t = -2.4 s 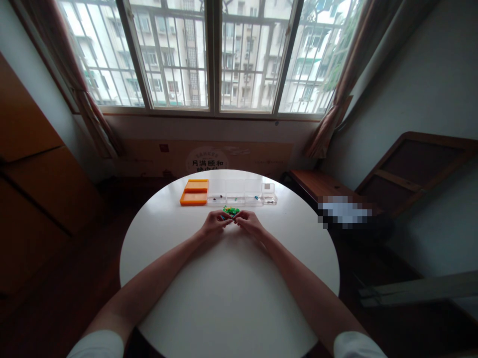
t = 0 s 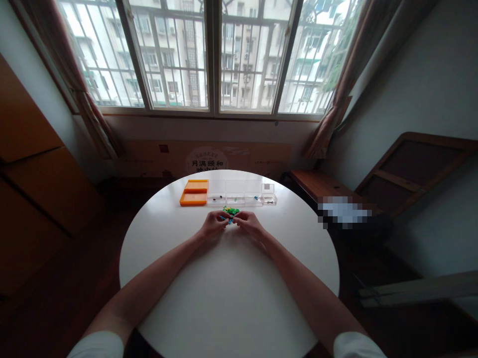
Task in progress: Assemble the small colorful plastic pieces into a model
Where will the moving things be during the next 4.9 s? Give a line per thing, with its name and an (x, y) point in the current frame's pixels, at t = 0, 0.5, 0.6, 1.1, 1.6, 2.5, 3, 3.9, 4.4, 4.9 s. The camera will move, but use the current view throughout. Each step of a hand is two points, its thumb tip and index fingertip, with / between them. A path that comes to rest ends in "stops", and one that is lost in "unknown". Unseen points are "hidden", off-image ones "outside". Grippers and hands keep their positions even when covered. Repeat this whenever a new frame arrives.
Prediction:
right hand: (233, 219)/(233, 220) (233, 220)/(232, 218) (233, 219)/(232, 218) (233, 219)/(233, 218) (236, 215)/(237, 214) (236, 217)/(234, 215) (235, 217)/(234, 215) (236, 217)/(234, 215) (236, 217)/(235, 215) (239, 213)/(239, 211)

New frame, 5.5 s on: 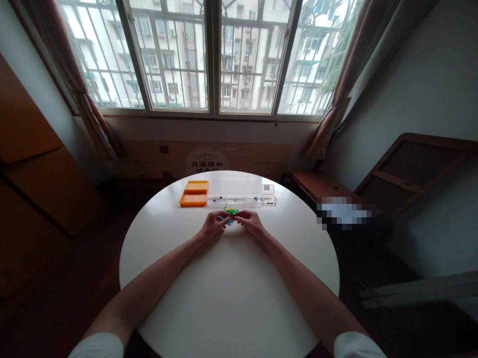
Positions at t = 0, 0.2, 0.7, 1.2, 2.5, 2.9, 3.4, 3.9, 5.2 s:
small dark plastic piece assembly: (232, 217) (232, 217) (232, 217) (231, 217) (232, 217) (232, 217) (235, 209) (229, 199) hidden
left hand: (232, 219)/(232, 217) (232, 219)/(232, 218) (232, 220)/(232, 218) (232, 219)/(231, 215) (231, 219)/(231, 217) (232, 218)/(231, 217) (222, 208)/(221, 210) (225, 211)/(223, 211) (226, 212)/(225, 212)
right hand: (235, 218)/(235, 216) (235, 218)/(234, 214) (235, 218)/(235, 216) (236, 217)/(236, 214) (235, 219)/(235, 216) (236, 217)/(236, 215) (235, 211)/(236, 209) (228, 200)/(229, 197) (244, 218)/(240, 216)

